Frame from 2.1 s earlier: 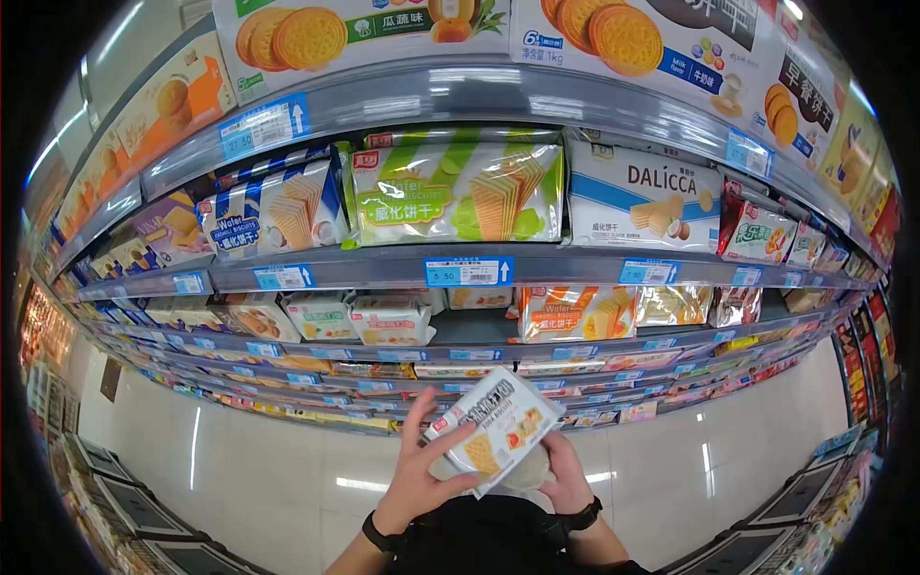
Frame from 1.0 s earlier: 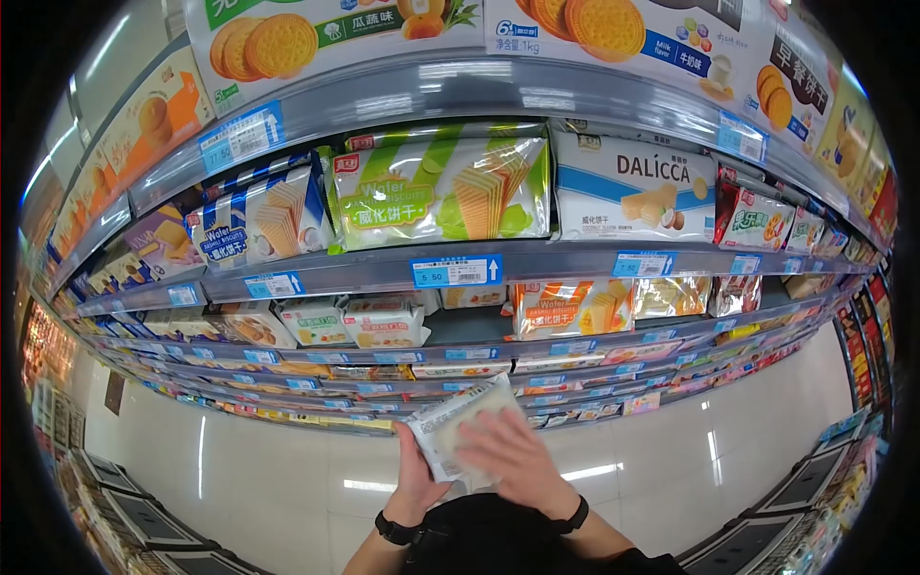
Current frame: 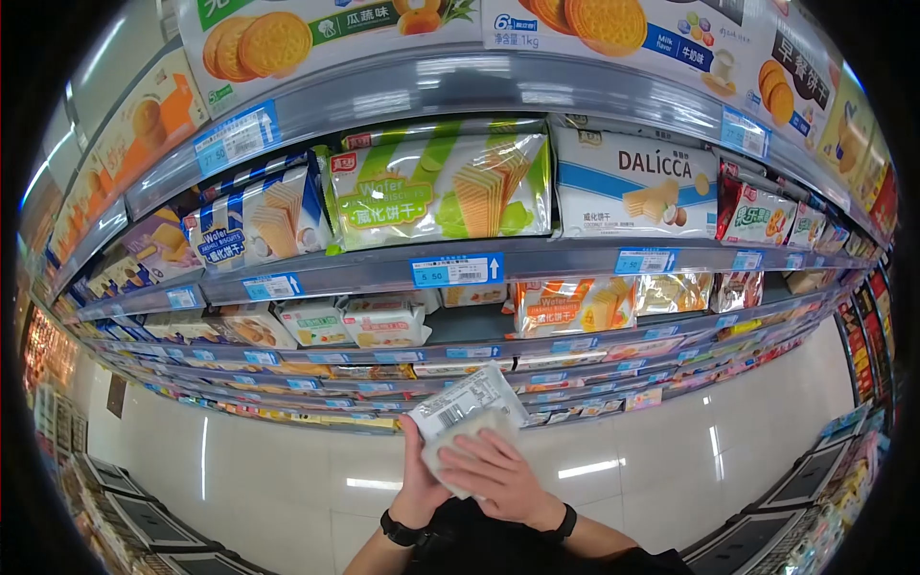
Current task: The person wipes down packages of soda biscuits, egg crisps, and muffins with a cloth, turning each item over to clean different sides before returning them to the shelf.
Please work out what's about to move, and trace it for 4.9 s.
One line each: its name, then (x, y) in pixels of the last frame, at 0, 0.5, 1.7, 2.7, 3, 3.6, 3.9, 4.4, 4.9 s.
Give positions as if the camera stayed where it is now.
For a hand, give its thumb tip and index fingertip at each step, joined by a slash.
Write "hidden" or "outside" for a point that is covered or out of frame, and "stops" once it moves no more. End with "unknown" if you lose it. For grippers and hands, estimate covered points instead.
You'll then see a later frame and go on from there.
white soda biscuit pack with black label: (466, 414) (451, 429) (455, 431) (452, 434) (441, 425) (470, 373) (480, 327) (468, 314) (471, 312)
beige cleaning cloth: (466, 450) (564, 409) (518, 444) (493, 437) (526, 442) (512, 430) (506, 379) (492, 373) (485, 377)
left hand: (397, 418)/(454, 403) (408, 434)/(439, 419) (487, 481)/(446, 403) (467, 470)/(433, 402) (437, 441)/(390, 389) (462, 391)/(430, 363) (470, 371)/(436, 341) (463, 360)/(439, 325) (452, 363)/(437, 325)
right hand: (485, 478)/(449, 462) (574, 411)/(576, 389) (529, 431)/(522, 416) (510, 437)/(499, 423) (529, 438)/(525, 418) (500, 418)/(517, 392) (516, 348)/(524, 328) (496, 343)/(505, 304) (487, 351)/(503, 306)

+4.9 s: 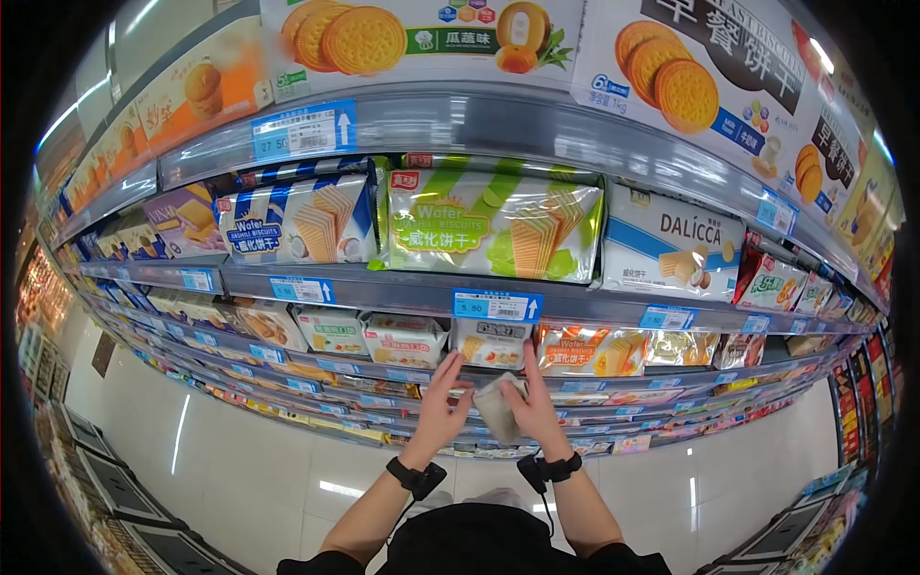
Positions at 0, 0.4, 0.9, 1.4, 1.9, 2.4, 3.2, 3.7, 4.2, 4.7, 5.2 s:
white soda biscuit pack with red label: (404, 342) (404, 342) (404, 342) (404, 342) (406, 343) (405, 398) (439, 503) (446, 509) (378, 483) (347, 465) (397, 455)
beige cleaning cloth: (499, 408) (506, 407) (453, 402) (433, 388) (419, 387) (447, 426) (436, 529) (442, 553) (347, 522) (313, 470) (390, 444)
left hand: (467, 391)/(459, 352) (473, 400)/(472, 368) (438, 400)/(439, 384) (389, 384)/(383, 361) (369, 380)/(366, 341) (354, 402)/(345, 357) (382, 478)/(445, 479) (386, 486)/(449, 484) (332, 463)/(379, 465) (306, 434)/(353, 442) (358, 428)/(398, 433)
right hand: (504, 384)/(525, 342) (525, 381)/(529, 366) (462, 410)/(462, 386) (434, 396)/(442, 373) (426, 398)/(427, 379) (456, 437)/(461, 414) (455, 546)/(450, 524) (462, 574)/(448, 558) (375, 548)/(358, 540) (330, 494)/(318, 470) (400, 480)/(393, 456)

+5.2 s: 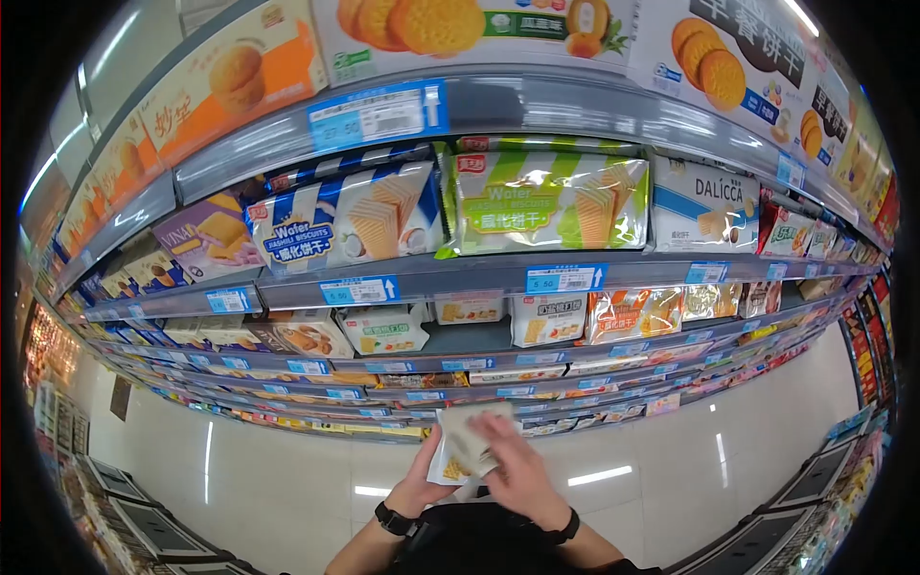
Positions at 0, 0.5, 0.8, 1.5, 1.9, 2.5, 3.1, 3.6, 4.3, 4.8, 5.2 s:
white soda biscuit pack with red label: (471, 446) (491, 428) (486, 430) (483, 424) (477, 428) (484, 416) (472, 399) (478, 400) (475, 394) (485, 406) (460, 407)
beige cleaning cloth: (473, 434) (522, 424) (534, 408) (514, 403) (501, 401) (472, 419) (517, 409) (491, 413) (559, 407) (522, 439) (464, 445)
left hand: (429, 426)/(468, 423) (450, 439)/(467, 403) (458, 434)/(477, 393) (491, 453)/(476, 405) (476, 451)/(472, 411) (470, 449)/(466, 406) (438, 411)/(458, 399) (448, 412)/(467, 403) (441, 410)/(464, 395) (459, 414)/(453, 389) (444, 450)/(432, 401)
right hand: (489, 469)/(480, 446) (538, 447)/(530, 425) (530, 427)/(534, 405) (532, 420)/(533, 400) (521, 429)/(510, 410) (497, 444)/(486, 428) (533, 419)/(535, 408) (509, 443)/(495, 417) (553, 429)/(561, 409) (533, 425)/(531, 409) (490, 465)/(472, 451)

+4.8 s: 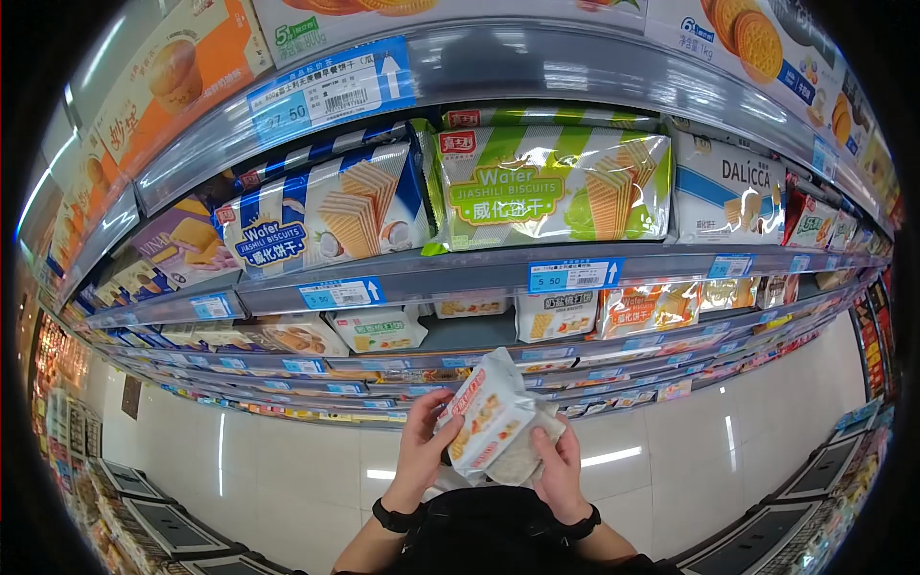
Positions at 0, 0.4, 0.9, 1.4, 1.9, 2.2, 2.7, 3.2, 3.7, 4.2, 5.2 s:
white soda biscuit pack with red label: (486, 413) (456, 419) (464, 423) (453, 421) (456, 430) (466, 444) (451, 423) (462, 419) (455, 447) (472, 438) (438, 432)
beige cleaning cloth: (526, 446) (462, 458) (452, 461) (450, 457) (468, 442) (485, 418) (530, 392) (500, 428) (510, 431) (542, 412) (536, 407)
left hand: (458, 421)/(451, 393) (440, 464)/(426, 410) (423, 420)/(466, 417) (414, 412)/(460, 409) (429, 436)/(441, 411) (443, 459)/(445, 423) (410, 423)/(432, 406) (417, 406)/(461, 399) (435, 419)/(465, 414) (441, 422)/(450, 407) (435, 437)/(407, 405)
right hand: (538, 432)/(536, 414) (490, 478)/(470, 466) (484, 480)/(454, 474) (491, 476)/(453, 474) (502, 459)/(472, 450) (519, 437)/(498, 409) (542, 417)/(543, 397) (517, 442)/(512, 425) (519, 448)/(526, 425) (545, 436)/(555, 414) (547, 416)/(555, 396)

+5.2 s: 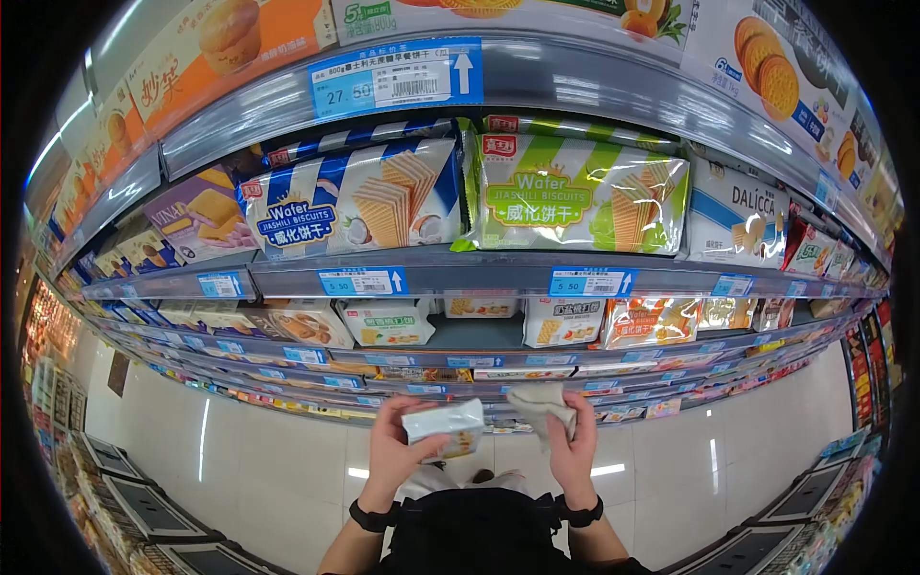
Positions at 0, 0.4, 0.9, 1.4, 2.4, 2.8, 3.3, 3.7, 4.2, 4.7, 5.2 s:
white soda biscuit pack with red label: (444, 428) (477, 456) (478, 442) (492, 394) (476, 336) stops
beige cleaning cloth: (540, 410) (499, 423) hidden hidden (512, 406) (504, 397) (503, 398) (501, 399) (461, 401) (417, 385) (407, 397)
left hand: (441, 434)/(414, 400) (481, 474)/(477, 443) (470, 435)/(451, 405) (465, 412)/(457, 387) (447, 356)/(431, 332) (447, 348)/(442, 317) (454, 365)/(438, 328) (454, 376)/(440, 338) (439, 404)/(440, 375) (363, 357)/(346, 319) (369, 361)/(354, 330)
right hand: (551, 419)/(560, 399) (511, 442)/(505, 426) (494, 452)/(500, 423) (528, 408)/(537, 384) (512, 399)/(525, 347) (503, 391)/(515, 336) (500, 392)/(510, 343) (499, 390)/(514, 346) (468, 406)/(487, 360) (417, 404)/(420, 385) (411, 409)/(413, 389)

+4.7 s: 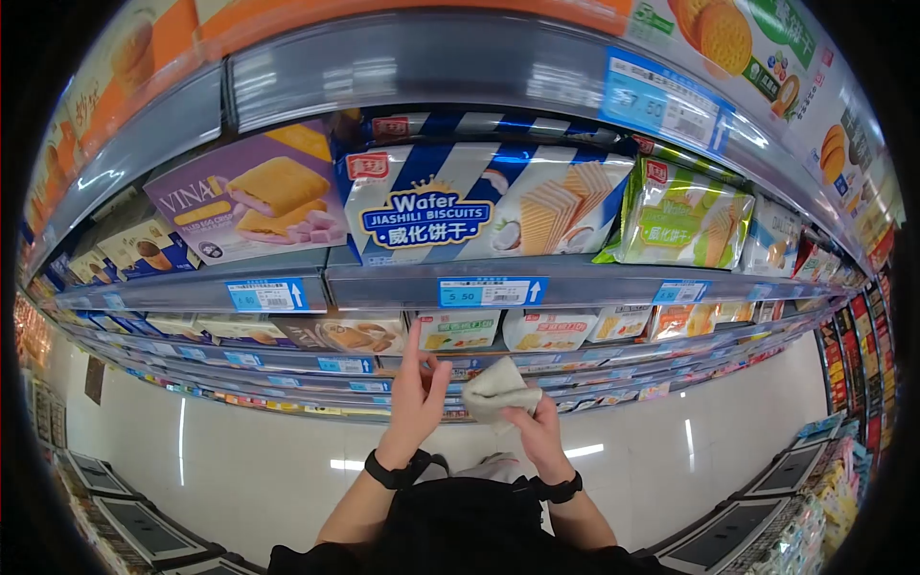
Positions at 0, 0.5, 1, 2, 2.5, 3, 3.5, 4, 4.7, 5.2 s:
white soda biscuit pack with green label: (459, 331) (459, 329) (461, 347) (440, 418) (438, 413) (429, 417) (425, 418) (439, 420) (435, 423) (445, 433)
beige cleaning cloth: (499, 391) (487, 404) (477, 402) (507, 422) (415, 440) (430, 440) (442, 442) (414, 440) (406, 466) (476, 429)
left hand: (452, 370)/(424, 327) (451, 372)/(431, 339) (435, 396)/(410, 362) (410, 421)/(431, 396) (376, 400)/(429, 394) (355, 396)/(418, 391) (357, 394)/(415, 389) (359, 401)/(430, 400) (354, 404)/(428, 401) (424, 461)/(416, 433)
right hand: (502, 411)/(502, 391) (492, 416)/(495, 395) (490, 406)/(489, 381) (522, 426)/(525, 402) (450, 462)/(425, 445) (454, 460)/(427, 442) (476, 468)/(439, 454) (433, 468)/(410, 450) (439, 488)/(410, 474) (499, 452)/(489, 432)

